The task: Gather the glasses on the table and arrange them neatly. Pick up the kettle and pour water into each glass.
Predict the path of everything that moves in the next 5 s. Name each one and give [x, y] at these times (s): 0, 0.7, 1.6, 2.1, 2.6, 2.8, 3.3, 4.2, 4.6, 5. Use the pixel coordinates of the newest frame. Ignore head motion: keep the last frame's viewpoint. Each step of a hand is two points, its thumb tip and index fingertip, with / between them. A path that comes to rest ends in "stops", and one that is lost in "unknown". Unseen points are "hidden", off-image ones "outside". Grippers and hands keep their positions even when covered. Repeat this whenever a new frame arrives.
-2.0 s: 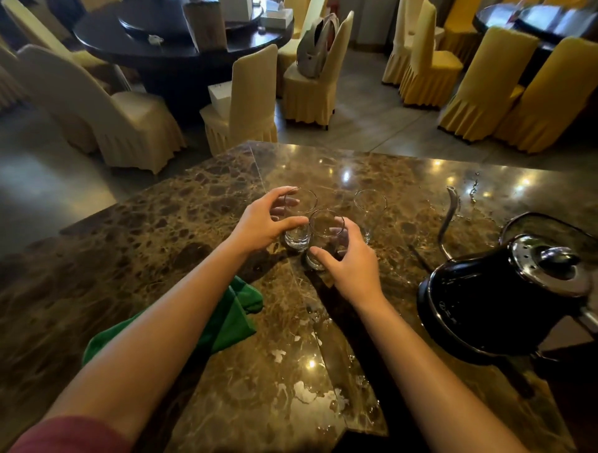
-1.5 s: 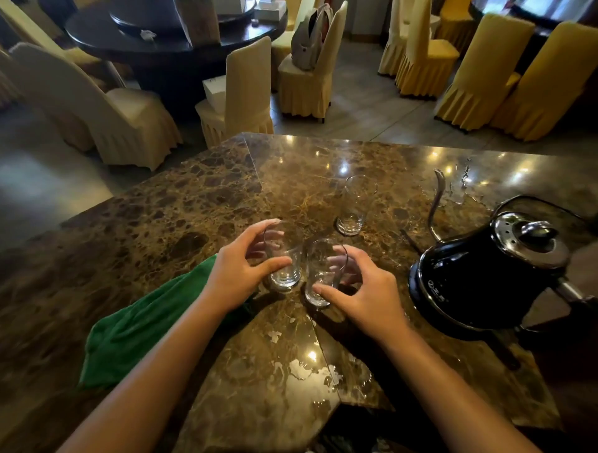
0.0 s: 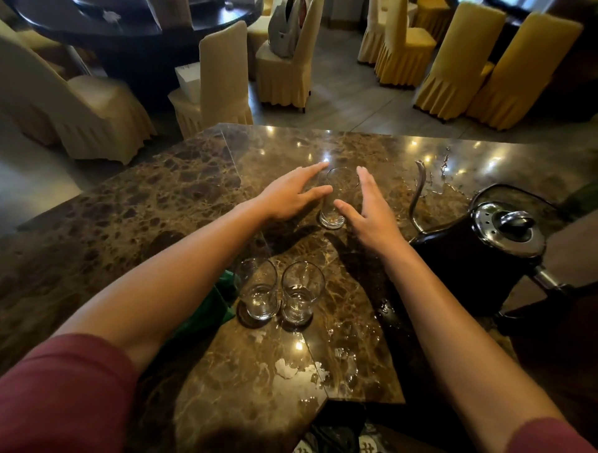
clear drinking glass: [336, 199] [305, 244] stops
black gooseneck kettle: [477, 259] [477, 259] [477, 259] [477, 259] [474, 271] [479, 271] [481, 274] [496, 371] [426, 407] [412, 448]
left hand: [328, 190]/[327, 164] [293, 236]/[301, 205] [388, 201]/[386, 144] [498, 201]/[478, 205] [482, 201]/[483, 225] [488, 202]/[507, 215] [474, 199]/[488, 218] [420, 278]/[454, 237] [239, 319]/[245, 291] [280, 314]/[241, 257]
right hand: [335, 200]/[360, 167] [306, 247]/[317, 210] [481, 272]/[536, 223] [524, 268]/[569, 238] [549, 279]/[543, 267] [548, 280]/[537, 275] [554, 271]/[540, 307] outside outside/[531, 433] outside

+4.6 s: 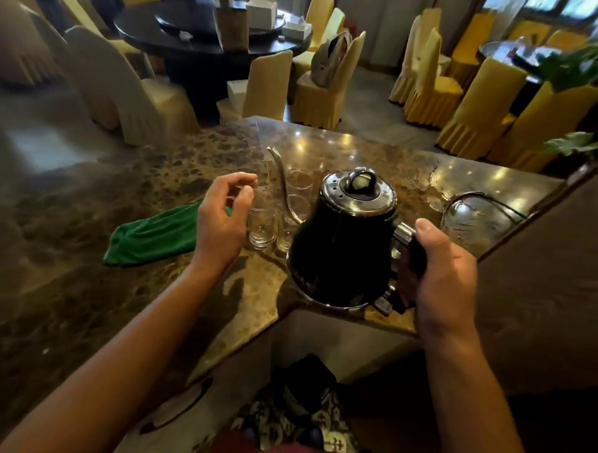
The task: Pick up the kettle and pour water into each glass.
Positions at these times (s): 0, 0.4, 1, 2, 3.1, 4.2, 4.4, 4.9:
clear drinking glass: [261, 219] [261, 219] [230, 254] [221, 266] [220, 263] [221, 263] [221, 263] [216, 259]
black gooseneck kettle: [346, 243] [335, 261] [326, 259] [334, 270] [330, 272] [330, 286] [329, 288] [340, 304]
left hand: [246, 188]/[252, 176] [272, 215]/[253, 186] [248, 257]/[233, 222] [238, 269]/[216, 236] [232, 270]/[215, 238] [236, 269]/[217, 237] [236, 268]/[215, 237] [230, 263]/[207, 232]
right hand: [422, 224]/[405, 263] [402, 251]/[375, 273] [363, 227]/[388, 266] [355, 208]/[383, 258] [341, 210]/[372, 255] [361, 237]/[378, 281] [363, 247]/[385, 292] [399, 265]/[396, 312]

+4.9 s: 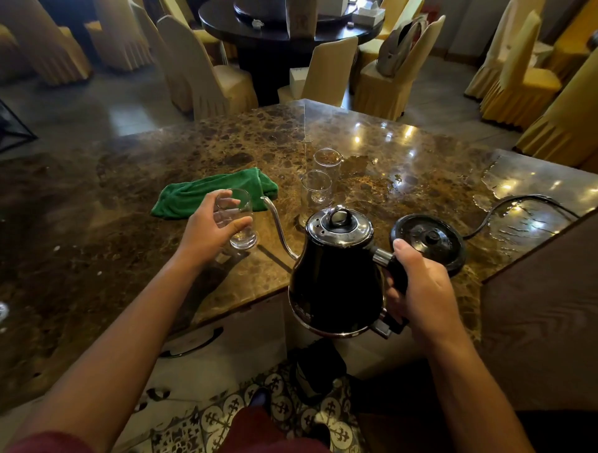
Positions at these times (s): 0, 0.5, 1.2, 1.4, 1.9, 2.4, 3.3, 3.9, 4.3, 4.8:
clear drinking glass: [315, 196] [315, 196] [315, 196] [326, 202] [323, 222] [322, 220] [321, 219] [321, 219] [326, 220] [332, 222]
black gooseneck kettle: [337, 274] [360, 273] [409, 268] [411, 270] [428, 270] [421, 259] [414, 249] [415, 256] [414, 262] [409, 274]
left hand: [249, 224]/[233, 195] [247, 207]/[219, 172] [333, 204]/[296, 163] [329, 200]/[310, 173] [325, 227]/[314, 193] [328, 226]/[315, 192] [326, 226]/[313, 192] stops
right hand: [398, 239]/[388, 286] [432, 244]/[419, 289] [490, 241]/[463, 283] [480, 239]/[457, 281] [454, 227]/[483, 272] [444, 202]/[489, 247] [418, 171]/[440, 207] [441, 184]/[449, 221] [445, 194]/[455, 230] [452, 220]/[460, 260]

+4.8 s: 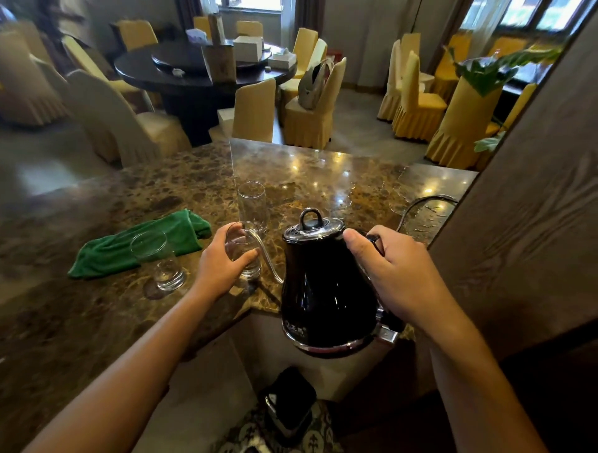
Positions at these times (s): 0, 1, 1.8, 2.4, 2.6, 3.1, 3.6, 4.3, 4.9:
clear drinking glass: [244, 251] [229, 230] [208, 219] [202, 216] stops
clear drinking glass: [253, 205] [253, 205] [253, 205] [253, 205] [253, 205] [264, 213] [258, 237] stops
black gooseneck kettle: [327, 285] [310, 276] [314, 266] [326, 265] [329, 266] [337, 262] [333, 269] [336, 269] [333, 264]
left hand: [256, 253]/[240, 226] [250, 228]/[229, 216] [225, 209]/[195, 201] [262, 202]/[238, 170] [268, 204]/[244, 164] [276, 220]/[265, 188] [272, 240]/[261, 207] [274, 246]/[266, 223] [271, 246]/[265, 223]
right hand: [349, 230]/[367, 263] [363, 256]/[353, 282] [365, 242]/[354, 264] [384, 242]/[371, 268] [386, 245]/[373, 270] [398, 241]/[382, 261] [394, 248]/[379, 272] [388, 220]/[391, 267] [367, 206]/[382, 255]

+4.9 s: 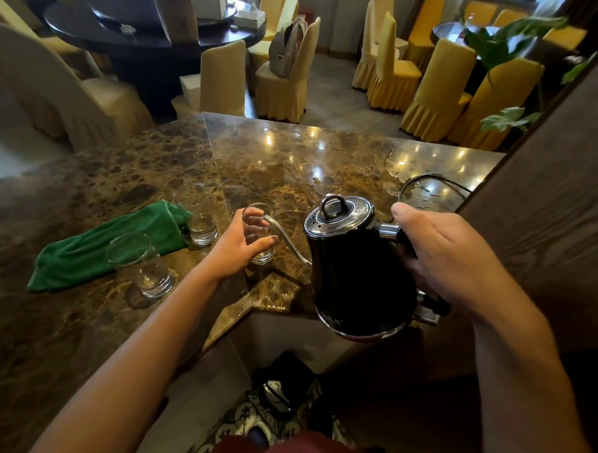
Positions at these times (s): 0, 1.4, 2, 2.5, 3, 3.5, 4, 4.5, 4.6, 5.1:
black gooseneck kettle: [360, 268] [366, 243] [366, 249] [347, 283] [333, 292] [374, 214] [366, 213] [373, 211] [370, 213] [365, 214]
right hand: [396, 203]/[417, 258] [370, 160]/[406, 208] [381, 176]/[412, 227] [390, 240]/[395, 291] [389, 273]/[385, 307] [426, 207]/[417, 235] [396, 201]/[395, 226] [409, 195]/[407, 221] [406, 198]/[403, 224] [398, 208]/[395, 232]

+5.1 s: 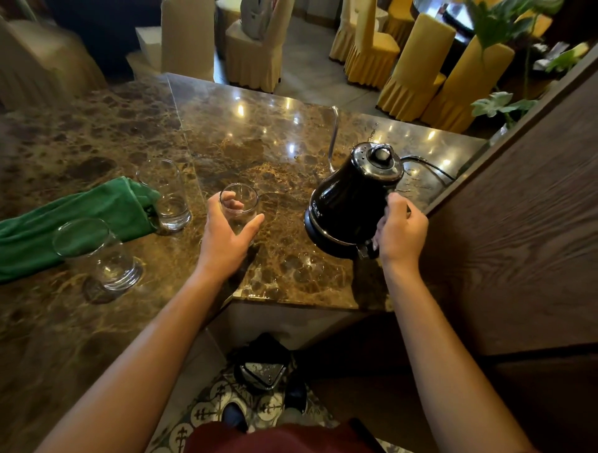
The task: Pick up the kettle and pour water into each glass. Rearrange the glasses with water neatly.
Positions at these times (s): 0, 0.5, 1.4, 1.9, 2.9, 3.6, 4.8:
clear drinking glass: [99, 255] [99, 255] [99, 255] [104, 251] [80, 155] [159, 140] [150, 134]
clear drinking glass: [239, 213] [240, 218] [240, 218] [239, 215] [246, 159] [213, 143] [201, 133]
left hand: [260, 218]/[233, 195] [256, 225]/[214, 192] [122, 270]/[8, 240] [124, 251]/[97, 225] [98, 146]/[69, 123] [168, 140]/[161, 118] [151, 205]/[124, 158]
right hand: [391, 195]/[388, 221] [401, 203]/[417, 185] [222, 228]/[264, 173] [217, 220]/[240, 193] [224, 160]/[243, 131] [191, 141]/[213, 120] [176, 195]/[188, 158]

